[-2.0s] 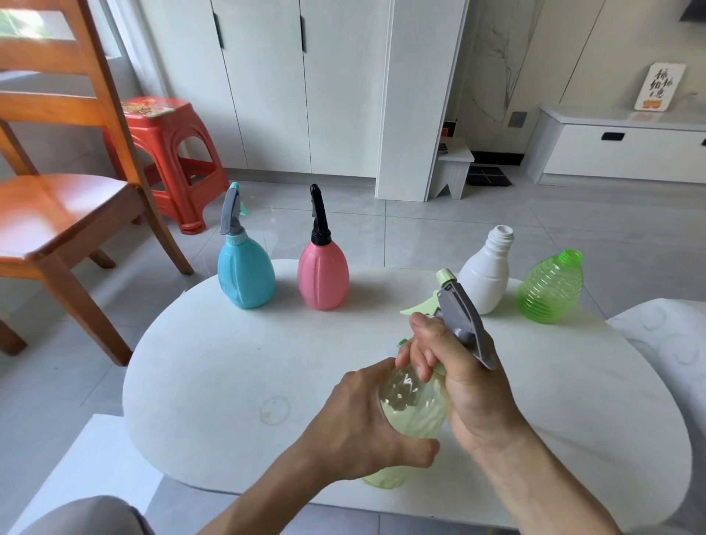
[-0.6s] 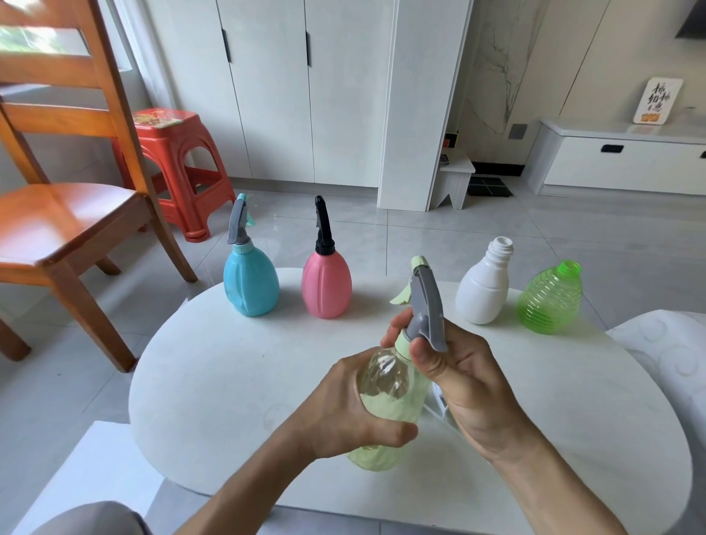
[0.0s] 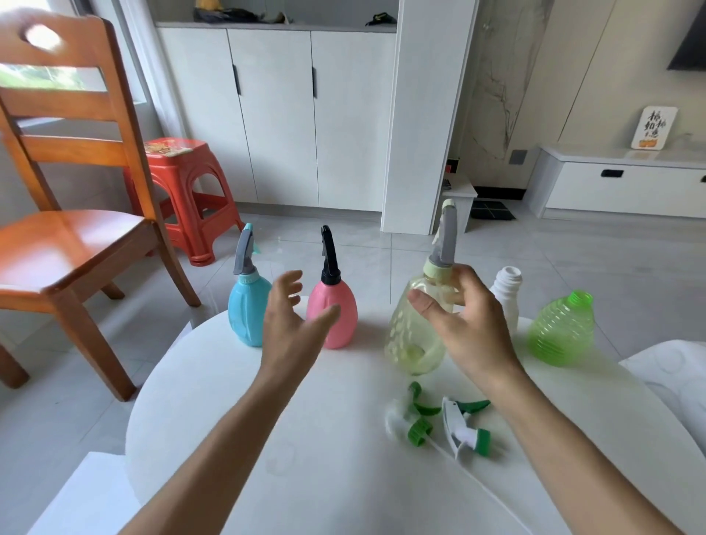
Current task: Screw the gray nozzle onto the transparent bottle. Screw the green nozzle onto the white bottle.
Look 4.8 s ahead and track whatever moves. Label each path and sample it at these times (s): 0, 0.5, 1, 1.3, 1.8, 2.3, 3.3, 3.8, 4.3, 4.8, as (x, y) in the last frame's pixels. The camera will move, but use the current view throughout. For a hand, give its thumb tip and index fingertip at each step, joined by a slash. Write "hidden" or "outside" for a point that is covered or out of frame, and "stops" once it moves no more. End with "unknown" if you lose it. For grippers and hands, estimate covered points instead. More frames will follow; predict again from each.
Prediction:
transparent yellowish bottle: (420, 325) (407, 310) (407, 311) stops
gray spray nozzle: (443, 237) (418, 247) stops
white bottle: (505, 302) (505, 302) (505, 302) (505, 302) (505, 302) (493, 323) (377, 366) (364, 372) (360, 380) (374, 386)
green and translucent spray nozzle: (407, 416) (407, 416) (407, 416) (407, 416) (407, 416) (407, 416) (420, 409) (435, 381) (605, 337) (550, 345)
left hand: (341, 306)/(307, 269) (349, 311)/(321, 278) (346, 324)/(311, 280) (322, 348)/(307, 323) (394, 388)/(397, 371) (413, 393)/(419, 376) (382, 413)/(379, 347) (363, 414)/(359, 345) (353, 423)/(352, 352) (365, 431)/(367, 359)
right hand: (409, 292)/(426, 272) (396, 294)/(411, 273) (389, 318)/(425, 277) (399, 353)/(433, 311) (493, 301)/(528, 278) (487, 304)/(517, 294) (406, 414)/(425, 407) (430, 400)/(439, 405) (571, 342)/(564, 340) (517, 356)/(508, 339)

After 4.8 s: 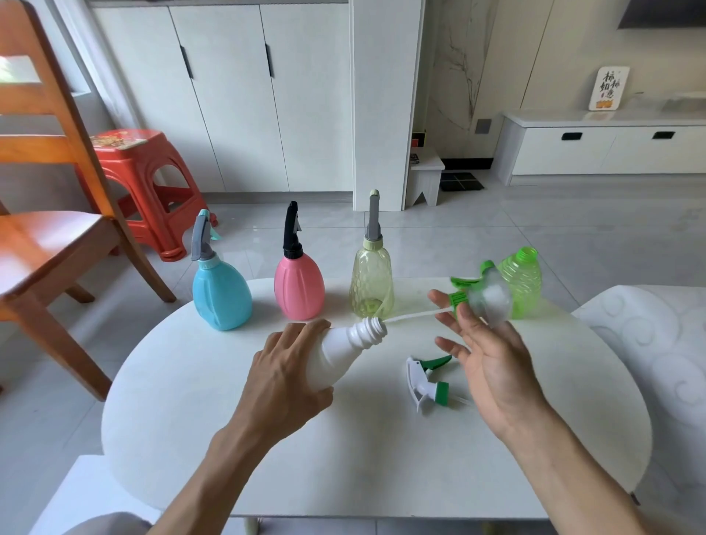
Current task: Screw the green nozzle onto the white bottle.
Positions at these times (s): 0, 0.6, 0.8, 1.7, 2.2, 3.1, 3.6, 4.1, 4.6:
white bottle: (335, 352) (343, 354) (344, 353) (346, 362) (342, 357) (344, 359) (347, 360) (347, 360) (351, 365)
green and translucent spray nozzle: (483, 293) (437, 313) (445, 308) (431, 342) (430, 344) (427, 335) (429, 336) (431, 332) (434, 331)
left hand: (330, 393)/(327, 327) (335, 395)/(334, 328) (332, 394)/(334, 326) (326, 401)/(338, 337) (313, 387)/(328, 325) (317, 394)/(331, 334) (322, 396)/(334, 335) (328, 397)/(337, 335) (334, 401)/(342, 336)
right hand: (458, 308)/(451, 294) (393, 347)/(393, 331) (398, 338)/(395, 321) (404, 370)/(407, 343) (396, 371)/(409, 333) (396, 360)/(415, 306) (399, 353)/(417, 308) (401, 346)/(418, 305) (401, 349)/(425, 299)

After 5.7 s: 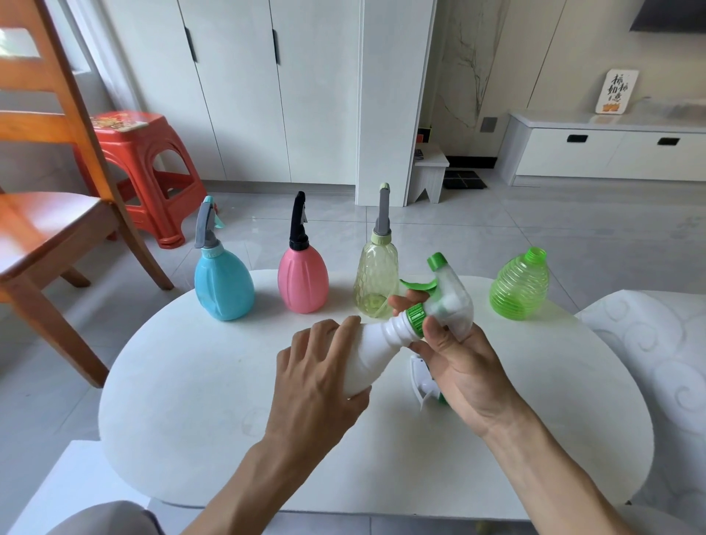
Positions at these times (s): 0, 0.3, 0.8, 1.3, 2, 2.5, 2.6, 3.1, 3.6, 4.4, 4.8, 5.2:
white bottle: (371, 352) (380, 356) (381, 367) (383, 370) (385, 383) (389, 375) (389, 374) (431, 325) (450, 279) (450, 281) (457, 277) (457, 277)
green and translucent spray nozzle: (443, 298) (451, 289) (451, 290) (443, 292) (440, 287) (445, 286) (447, 285) (489, 244) (463, 213) (471, 214) stops
left hand: (361, 391)/(353, 326) (390, 407)/(373, 328) (405, 418)/(385, 335) (406, 415)/(386, 355) (406, 422)/(399, 368) (411, 414)/(401, 359) (410, 412)/(399, 357) (404, 370)/(363, 306) (391, 390)/(375, 325) (397, 398)/(390, 336) (393, 394)/(388, 338) (398, 390)/(404, 352)
right hand: (425, 313)/(403, 293) (434, 307)/(412, 301) (439, 309)/(414, 298) (432, 314)/(414, 306) (432, 312)/(405, 305) (435, 314)/(411, 311) (433, 313)/(409, 308) (452, 281)/(457, 274) (448, 241)/(459, 237) (445, 263)/(463, 252) (498, 276)/(520, 257) (500, 281)/(538, 258)

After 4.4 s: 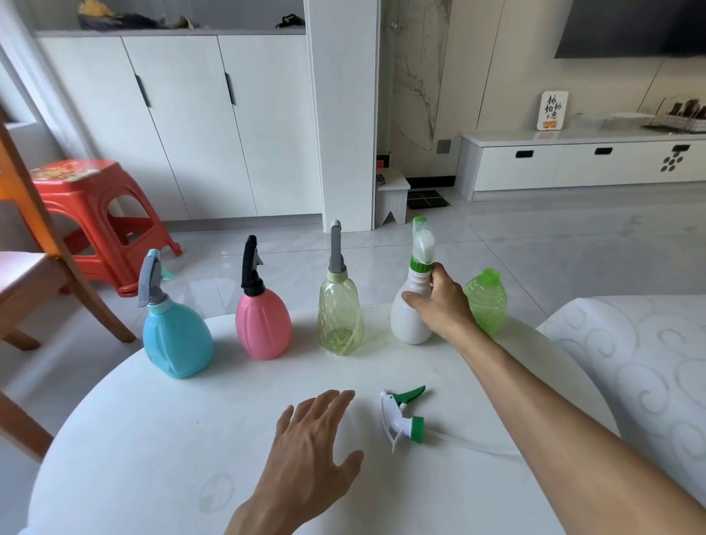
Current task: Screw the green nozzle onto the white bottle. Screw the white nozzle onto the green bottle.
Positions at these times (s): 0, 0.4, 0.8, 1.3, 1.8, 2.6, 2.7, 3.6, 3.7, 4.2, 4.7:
green ribbed bottle: (485, 301) (485, 301) (478, 304) (421, 374) (339, 401) (343, 411) (345, 410) (351, 415) (353, 416) (352, 422) (355, 422)
white spray nozzle with green trigger: (397, 417) (397, 417) (397, 417) (397, 417) (393, 418) (504, 314) (501, 316) (411, 359) (417, 354) (404, 367) (410, 375)
left hand: (365, 446)/(353, 377) (361, 441)/(352, 380) (365, 436)/(369, 394) (416, 469)/(367, 357) (364, 439)/(327, 360) (359, 448)/(334, 372) (360, 448)/(336, 372) (360, 456)/(344, 377) (362, 456)/(346, 376) (361, 464)/(348, 383) (355, 463)/(350, 385)
right hand: (405, 293)/(421, 279) (455, 302)/(473, 282) (461, 304)/(494, 278) (419, 381)/(431, 331) (408, 426)/(393, 394) (493, 331)/(502, 304) (492, 333)/(501, 306) (406, 381)/(402, 347) (412, 377)/(407, 344) (396, 398)/(388, 373) (381, 399)/(391, 369)

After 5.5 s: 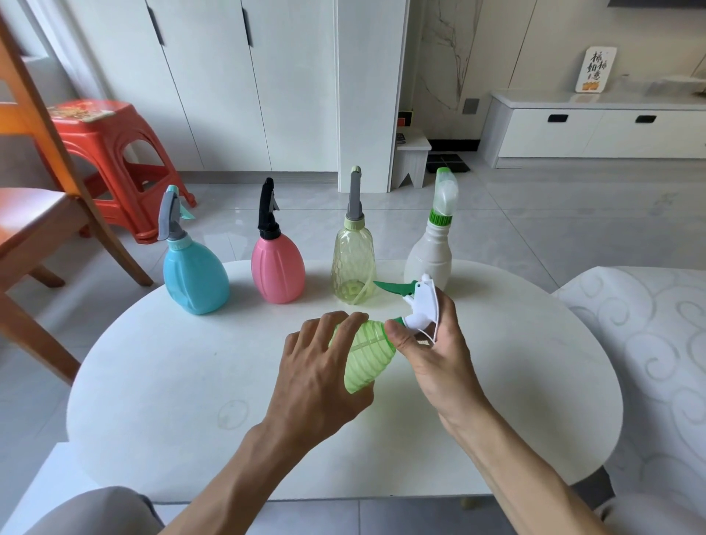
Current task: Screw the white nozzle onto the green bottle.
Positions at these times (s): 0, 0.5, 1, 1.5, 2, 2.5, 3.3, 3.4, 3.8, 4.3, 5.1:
green ribbed bottle: (367, 353) (366, 350) (368, 353) (368, 352) (372, 350) (374, 359) (379, 361) (380, 361) (382, 363) (383, 363) (511, 291)
white spray nozzle with green trigger: (420, 306) (420, 305) (424, 309) (422, 305) (419, 291) (420, 287) (425, 279) (425, 281) (425, 287) (426, 287) (565, 216)
left hand: (366, 387)/(362, 319) (366, 382)/(359, 316) (368, 386)/(362, 318) (371, 385)/(363, 319) (390, 389)/(366, 315) (397, 395)/(376, 330) (405, 397)/(385, 336) (405, 399)/(382, 332) (409, 397)/(377, 332) (409, 397)/(386, 345) (384, 350)/(366, 320)
right hand: (384, 324)/(413, 280) (390, 330)/(414, 281) (387, 327)/(418, 279) (389, 330)/(416, 282) (396, 318)/(389, 291) (408, 309)/(385, 297) (417, 300)/(395, 299) (417, 302)/(395, 301) (414, 306)/(398, 306) (414, 306)/(399, 306) (521, 247)/(526, 246)

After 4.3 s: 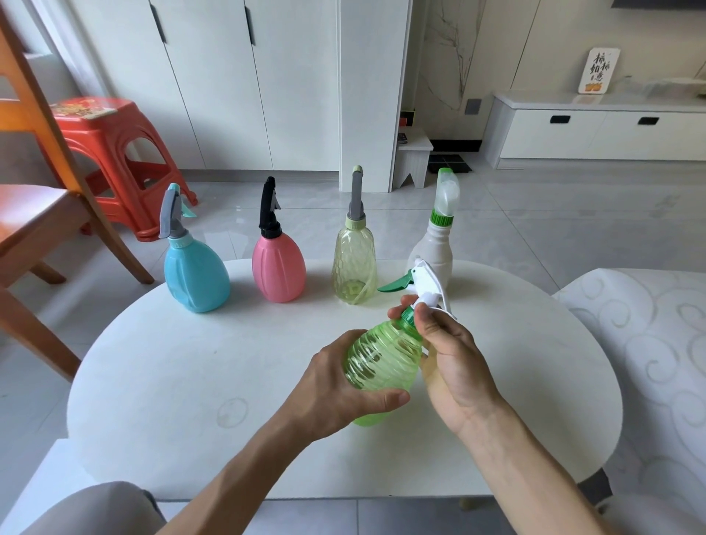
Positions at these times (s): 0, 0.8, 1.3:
green ribbed bottle: (383, 363) (511, 292) (504, 275)
white spray nozzle with green trigger: (426, 288) (566, 218) (527, 218)
left hand: (408, 397)/(385, 345) (384, 350)/(365, 319) (383, 387)/(370, 328)
right hand: (414, 307)/(399, 306) (521, 248)/(527, 247) (505, 244)/(513, 239)

